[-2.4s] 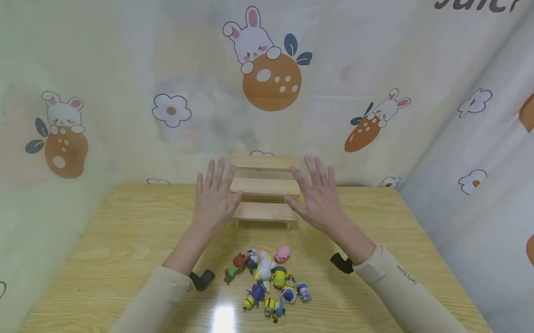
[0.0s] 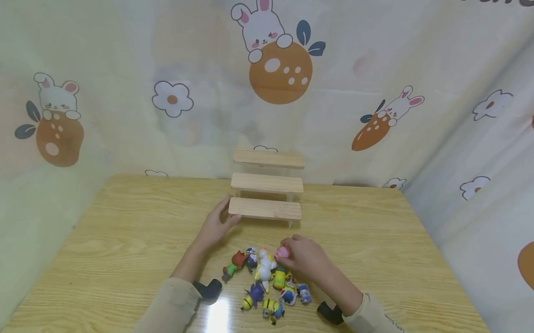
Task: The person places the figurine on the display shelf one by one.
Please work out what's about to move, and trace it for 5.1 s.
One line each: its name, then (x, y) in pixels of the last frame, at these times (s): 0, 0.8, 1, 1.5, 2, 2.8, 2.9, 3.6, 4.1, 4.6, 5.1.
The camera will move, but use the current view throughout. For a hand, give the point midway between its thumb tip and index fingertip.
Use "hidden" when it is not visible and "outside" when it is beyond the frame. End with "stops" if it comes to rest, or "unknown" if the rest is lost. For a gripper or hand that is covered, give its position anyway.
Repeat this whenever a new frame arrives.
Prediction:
pink pig figurine: (282, 253) (284, 252) (284, 252) (283, 246) (281, 245) (275, 247) (274, 247) (274, 246) (273, 247) (274, 245) (276, 236)
right hand: (287, 250) (288, 250) (288, 250) (288, 244) (288, 244) (280, 245) (280, 245) (279, 245) (279, 244) (279, 243) (282, 236)

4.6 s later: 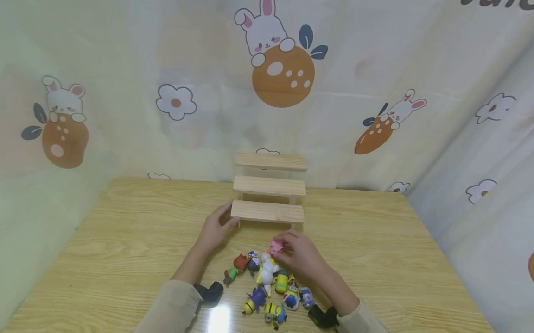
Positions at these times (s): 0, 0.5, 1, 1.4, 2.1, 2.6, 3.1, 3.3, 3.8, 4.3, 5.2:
pink pig figurine: (276, 248) (279, 238) (275, 221) (270, 198) (256, 164) (246, 159) stops
right hand: (281, 246) (285, 238) (280, 221) (276, 197) (261, 166) (254, 160) (254, 159) (254, 159) (254, 159) (256, 159) (263, 192)

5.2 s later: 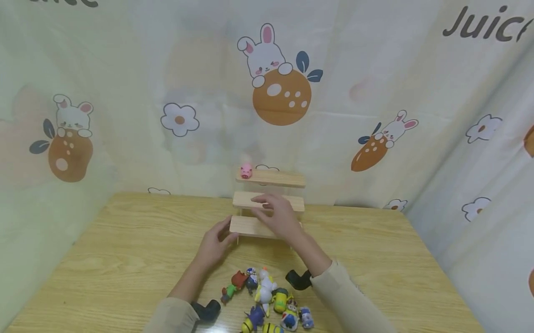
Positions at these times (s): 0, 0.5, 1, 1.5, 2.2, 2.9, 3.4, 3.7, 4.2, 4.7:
small white chicken figurine: (264, 274) (264, 274) (264, 274) (264, 274) (261, 272) (263, 271) (263, 273) (262, 272) (264, 271) (269, 261)
right hand: (261, 205) (267, 227) (268, 243) (270, 261) (268, 266) (270, 265) (270, 268) (268, 268) (270, 271) (273, 260)

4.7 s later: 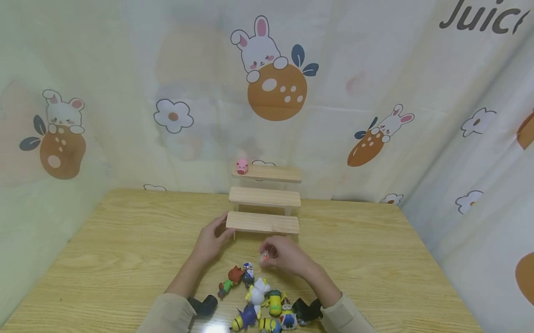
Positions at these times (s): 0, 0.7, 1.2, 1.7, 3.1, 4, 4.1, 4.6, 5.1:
small white chicken figurine: (265, 257) (268, 254) (268, 256) (268, 257) (261, 180) (257, 167) stops
right hand: (270, 256) (273, 252) (273, 253) (274, 254) (270, 178) (266, 164) stops

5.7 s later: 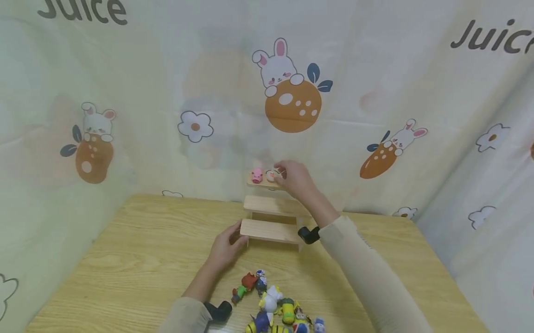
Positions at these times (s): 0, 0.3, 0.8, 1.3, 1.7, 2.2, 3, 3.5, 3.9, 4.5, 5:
small light blue figurine: (320, 326) (320, 326) (320, 326) (320, 326) (320, 326) (320, 326) (303, 282) (299, 272) (297, 271) (295, 274) (294, 270)
right hand: (282, 173) (281, 199) (280, 232) (284, 261) (298, 287) (320, 316) (308, 279) (303, 271) (300, 273) stops

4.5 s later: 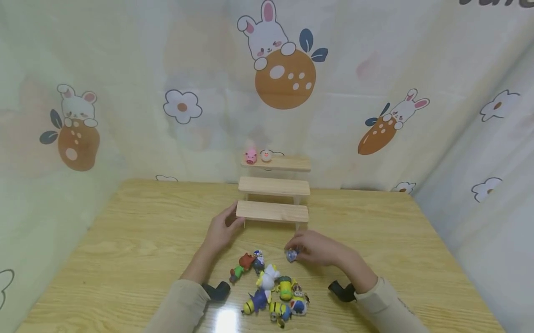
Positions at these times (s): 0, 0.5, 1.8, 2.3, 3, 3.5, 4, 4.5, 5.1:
small light blue figurine: (292, 255) (291, 251) (291, 246) (291, 246) (291, 247) (290, 246) (291, 245) (291, 234) (291, 184)
right hand: (298, 251) (296, 250) (297, 245) (298, 245) (296, 246) (295, 246) (296, 244) (296, 230) (299, 181)

